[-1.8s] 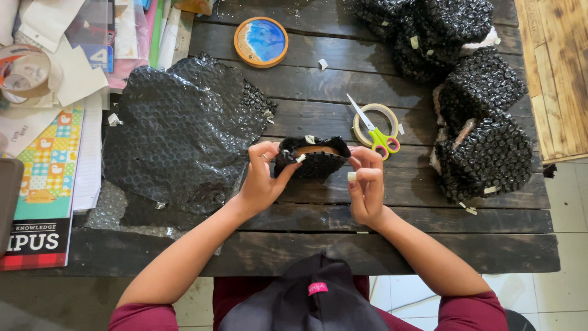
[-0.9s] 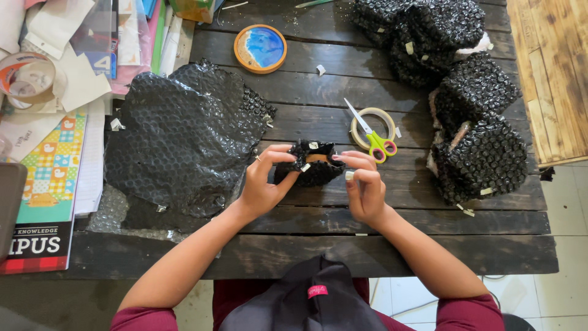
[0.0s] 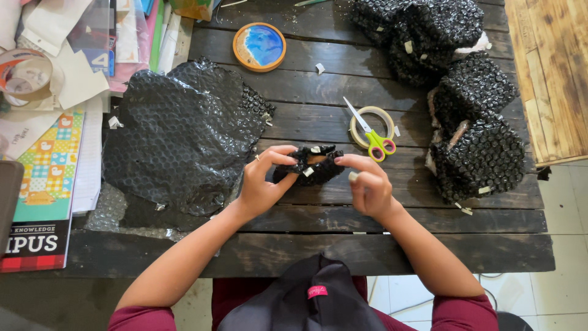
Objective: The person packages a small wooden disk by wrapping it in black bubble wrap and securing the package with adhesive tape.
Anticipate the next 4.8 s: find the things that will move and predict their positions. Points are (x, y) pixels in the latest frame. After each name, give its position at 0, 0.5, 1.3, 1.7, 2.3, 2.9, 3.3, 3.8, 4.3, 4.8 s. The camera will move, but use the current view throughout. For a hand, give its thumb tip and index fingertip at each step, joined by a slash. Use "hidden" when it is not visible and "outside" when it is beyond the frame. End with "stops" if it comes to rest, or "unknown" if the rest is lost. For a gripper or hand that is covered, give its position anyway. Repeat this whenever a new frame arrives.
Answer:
wooden disk in black bubble wrap: (309, 165) (310, 167) (310, 169) (311, 167) (310, 167) (310, 167) (311, 168) (311, 183) (311, 184) (305, 175)
small piece of masking tape: (353, 177) (356, 163) (353, 167) (348, 170) (344, 173) (342, 172) (341, 174) (338, 195) stops
left hand: (298, 167)/(293, 164) (299, 170)/(289, 170) (304, 164)/(297, 151) (302, 165)/(302, 157) (296, 161)/(292, 165) (299, 161)/(301, 151) (307, 170)/(305, 160) (303, 184)/(303, 174) (306, 199)/(305, 183) (296, 180)/(297, 174)
right hand: (351, 182)/(354, 186) (358, 168)/(359, 170) (354, 173)/(356, 175) (349, 174)/(352, 175) (343, 178)/(347, 179) (341, 177)/(346, 178) (342, 180)/(345, 180) (337, 200)/(341, 199) (340, 200)/(343, 199) (334, 202)/(337, 199)

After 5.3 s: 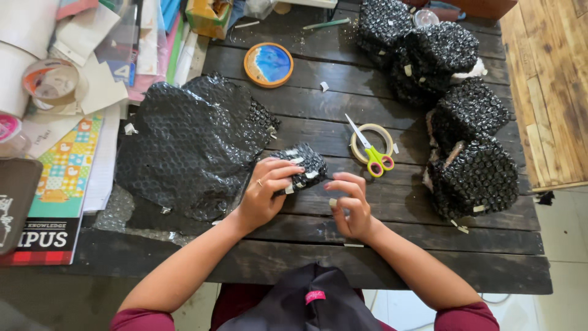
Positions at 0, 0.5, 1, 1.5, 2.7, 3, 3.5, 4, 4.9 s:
wooden disk in black bubble wrap: (298, 167) (300, 155) (313, 150) (301, 160) (289, 148) (293, 157) (311, 152) (304, 168) (301, 168)
small piece of masking tape: (333, 202) (351, 149) (350, 147) (339, 167) (343, 167) (341, 171) (354, 159) (346, 160) (364, 158)
left hand: (292, 184)/(292, 183) (309, 176)/(300, 186) (277, 157)/(276, 132) (280, 159)/(280, 153) (264, 141)/(265, 140) (270, 142)/(272, 144) (277, 150)/(268, 127) (294, 169)/(306, 162) (300, 173)/(296, 158)
right hand: (334, 208)/(337, 205) (354, 152)/(352, 153) (353, 152)/(352, 151) (341, 171)/(341, 174) (344, 172)/(344, 173) (343, 174)/(342, 175) (355, 166)/(354, 166) (349, 164)/(348, 162) (364, 163)/(365, 162)

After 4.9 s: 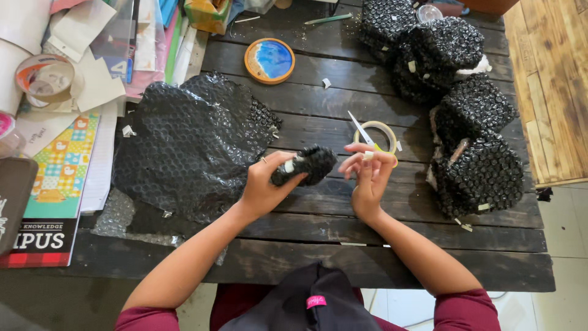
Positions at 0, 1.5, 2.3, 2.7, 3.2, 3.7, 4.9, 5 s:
wooden disk in black bubble wrap: (305, 166) (305, 171) (304, 174) (285, 150) (279, 143) (280, 146) (306, 158) (311, 165)
small piece of masking tape: (368, 156) (339, 182) (340, 187) (357, 179) (313, 195) (312, 189) (355, 162) (358, 158)
left hand: (304, 171)/(299, 156) (303, 175)/(308, 154) (304, 177)/(314, 165) (283, 151)/(256, 119) (274, 147)/(253, 126) (287, 154)/(272, 135) (304, 176)/(287, 149) (308, 178)/(296, 154)
right hand: (369, 162)/(370, 160) (342, 189)/(344, 188) (336, 192)/(339, 193) (356, 187)/(357, 181) (314, 199)/(317, 198) (314, 192)/(318, 193) (358, 167)/(359, 167) (359, 161)/(359, 163)

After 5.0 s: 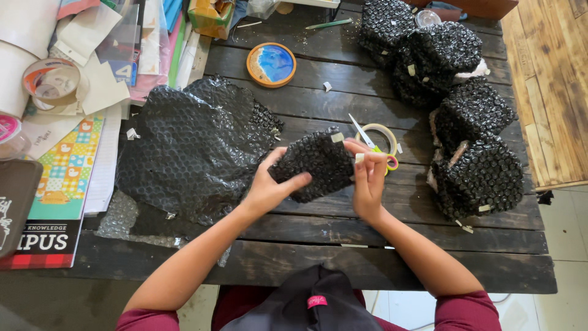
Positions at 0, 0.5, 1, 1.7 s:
wooden disk in black bubble wrap: (312, 165) (316, 182) (312, 188) (310, 182)
small piece of masking tape: (359, 158) (350, 182) (333, 188) (333, 201)
left hand: (310, 179)/(298, 154) (310, 192)/(311, 169) (315, 193)/(315, 173) (310, 182)/(303, 166)
right hand: (360, 162)/(360, 163) (350, 184)/(325, 185) (334, 193)/(330, 189) (332, 207)/(336, 205)

